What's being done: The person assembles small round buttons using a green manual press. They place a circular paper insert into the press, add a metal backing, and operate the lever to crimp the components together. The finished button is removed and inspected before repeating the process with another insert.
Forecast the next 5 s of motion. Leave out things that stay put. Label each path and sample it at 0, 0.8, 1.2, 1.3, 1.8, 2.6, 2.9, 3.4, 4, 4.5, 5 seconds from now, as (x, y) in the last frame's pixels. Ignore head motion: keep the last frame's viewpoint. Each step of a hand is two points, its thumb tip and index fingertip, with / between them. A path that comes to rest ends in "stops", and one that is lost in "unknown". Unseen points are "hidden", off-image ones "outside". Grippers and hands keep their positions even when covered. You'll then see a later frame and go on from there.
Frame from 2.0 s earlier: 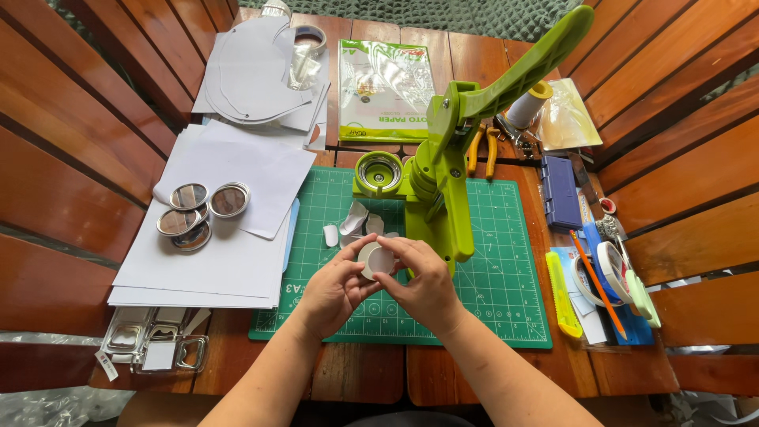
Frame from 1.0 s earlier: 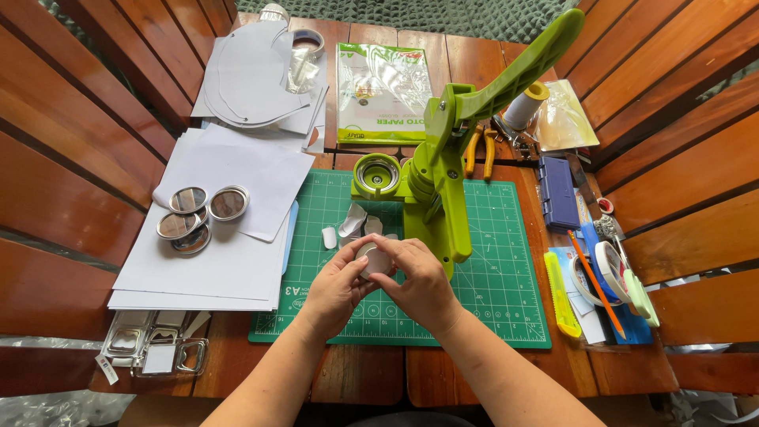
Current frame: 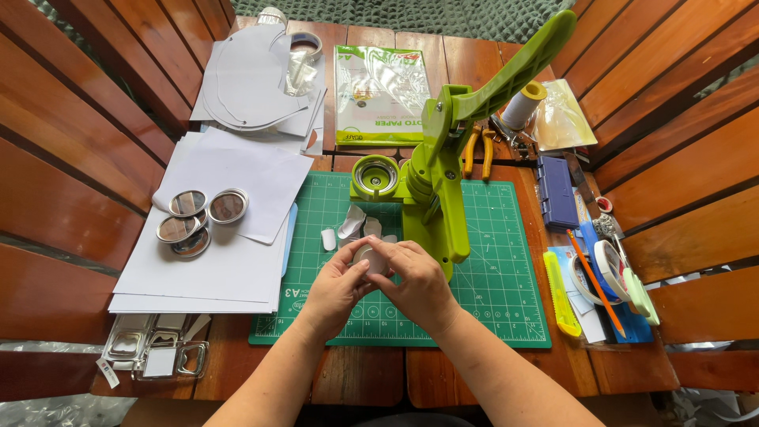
left hand: (367, 260)/(373, 235) (361, 253)/(371, 234) (362, 248)/(370, 228) (361, 247)/(370, 226) (358, 258)/(366, 227) (357, 269)/(367, 238) (354, 274)/(367, 233) (362, 271)/(369, 239) stops
right hand: (367, 273)/(367, 239) (375, 264)/(373, 245) (376, 262)/(376, 243) (375, 264)/(377, 244) (377, 262)/(379, 242) (367, 272)/(370, 248) (374, 266)/(374, 243) (367, 269)/(364, 253) (364, 269)/(363, 267) (370, 271)/(368, 276) (367, 269)/(366, 270)

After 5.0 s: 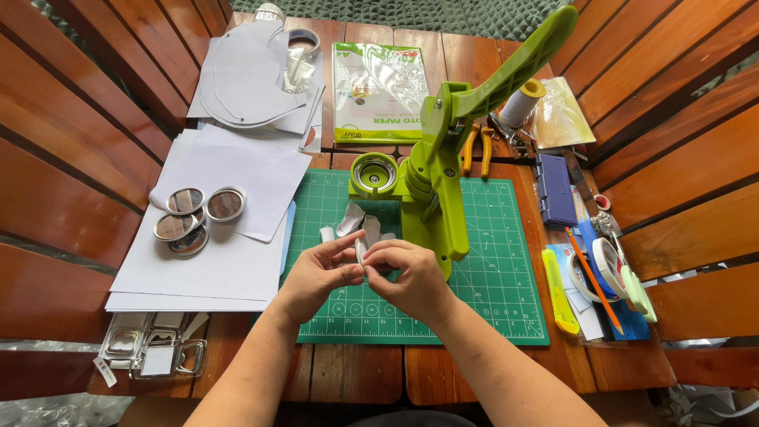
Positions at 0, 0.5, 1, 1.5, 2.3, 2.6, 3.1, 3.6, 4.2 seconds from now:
round button disc: (361, 254) (363, 255) (360, 252) (360, 254) (361, 258) (360, 260) (330, 246) (350, 258) (344, 249)
white peel-off paper liner: (363, 254) (365, 255) (363, 252) (362, 254) (367, 258) (370, 257) (386, 240) hidden hidden
left hand: (361, 271)/(362, 233) (368, 277)/(366, 230) (365, 274)/(362, 228) (363, 276)/(362, 230) (364, 284)/(362, 233) (361, 282)/(362, 234) (319, 255)/(329, 224) (343, 265)/(348, 234) (325, 260)/(335, 235)
right hand: (367, 267)/(365, 267) (368, 267)/(367, 268) (366, 267)/(366, 268) (367, 269)/(366, 269) (373, 263)/(375, 263) (381, 257)/(382, 258) (391, 246)/(389, 243) (349, 284)/(353, 228) (332, 277)/(339, 225)

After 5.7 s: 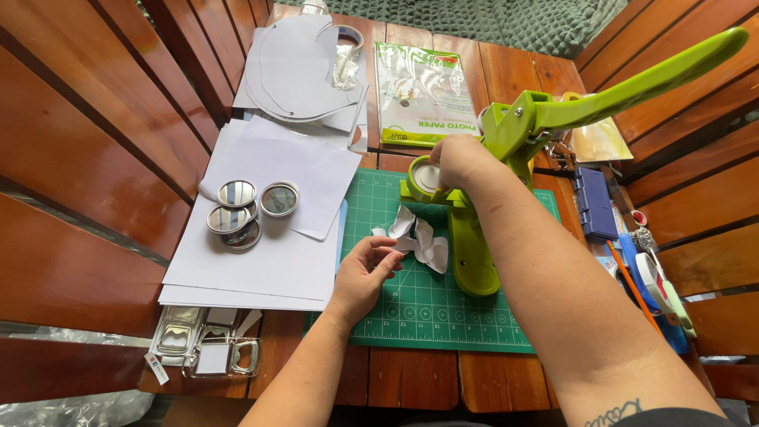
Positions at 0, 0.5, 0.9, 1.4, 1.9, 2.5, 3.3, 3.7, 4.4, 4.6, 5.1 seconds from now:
green manual button press: (492, 172) (492, 172) (492, 172) (497, 195) (505, 183) (506, 184) (504, 185) (503, 187) (511, 185) (510, 186) (515, 178)
left hand: (396, 255)/(395, 243) (398, 256)/(396, 242) (423, 244)/(425, 228) (430, 203)/(422, 149) (479, 200)/(472, 146) (489, 196)/(480, 138) (487, 188)/(481, 142) (464, 194)/(456, 183) (516, 190)/(554, 225) (518, 184)/(551, 217) (614, 129)/(544, 198)
right hand: (435, 191)/(431, 165) (432, 177)/(426, 145) (569, 267)/(570, 213) (594, 323)/(582, 289) (585, 332)/(574, 299) (570, 333)/(559, 301) (573, 336)/(560, 303) (747, 207)/(687, 178) (560, 92)/(618, 126) (571, 141)/(579, 152) (562, 162)/(565, 143)

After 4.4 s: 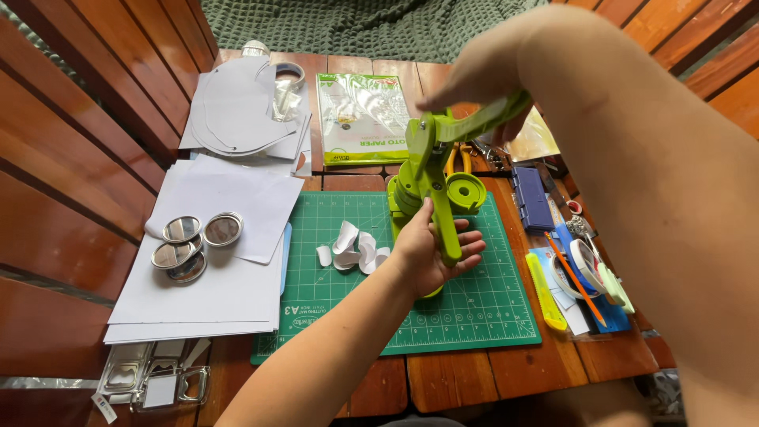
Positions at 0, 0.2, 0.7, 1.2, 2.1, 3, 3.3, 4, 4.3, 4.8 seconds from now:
left hand: (426, 197)/(468, 225) (425, 191)/(461, 218) (468, 135)/(449, 201) (487, 156)/(460, 199) (475, 196)/(465, 212) (491, 205)/(470, 227) (480, 214)/(466, 229) stops
right hand: (411, 108)/(471, 132) (434, 149)/(451, 157) (447, 167)/(456, 150) (448, 170)/(446, 200) (442, 207)/(426, 219) (442, 223)/(428, 230) (441, 229)/(433, 237) (440, 230)/(432, 235) (441, 227)/(432, 235) (441, 223)/(432, 233)

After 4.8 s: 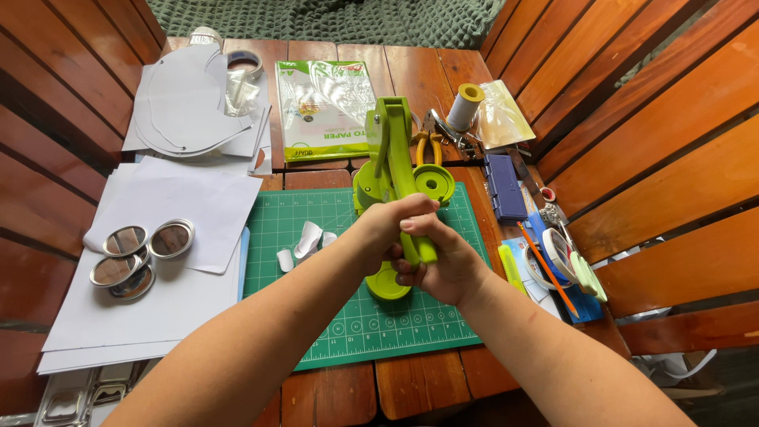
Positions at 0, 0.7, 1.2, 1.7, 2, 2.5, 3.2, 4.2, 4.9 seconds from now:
round button disc: hidden hidden hidden hidden (316, 208) (316, 208) (310, 205) (301, 273) (302, 276)
left hand: (440, 211)/(429, 230) (414, 203)/(409, 224) (417, 206)/(411, 221) (360, 224)/(360, 230) (281, 218)/(278, 216) (293, 219)/(312, 157) (291, 218)/(327, 162) (305, 268)/(311, 244) (321, 279)/(325, 260)
right hand: (402, 228)/(395, 238) (412, 194)/(406, 219) (444, 62)/(427, 90) (470, 180)/(468, 185) (450, 184)/(444, 188) (426, 233)/(426, 228) (430, 250)/(431, 241) (365, 292)/(359, 266) (357, 283)/(355, 259)

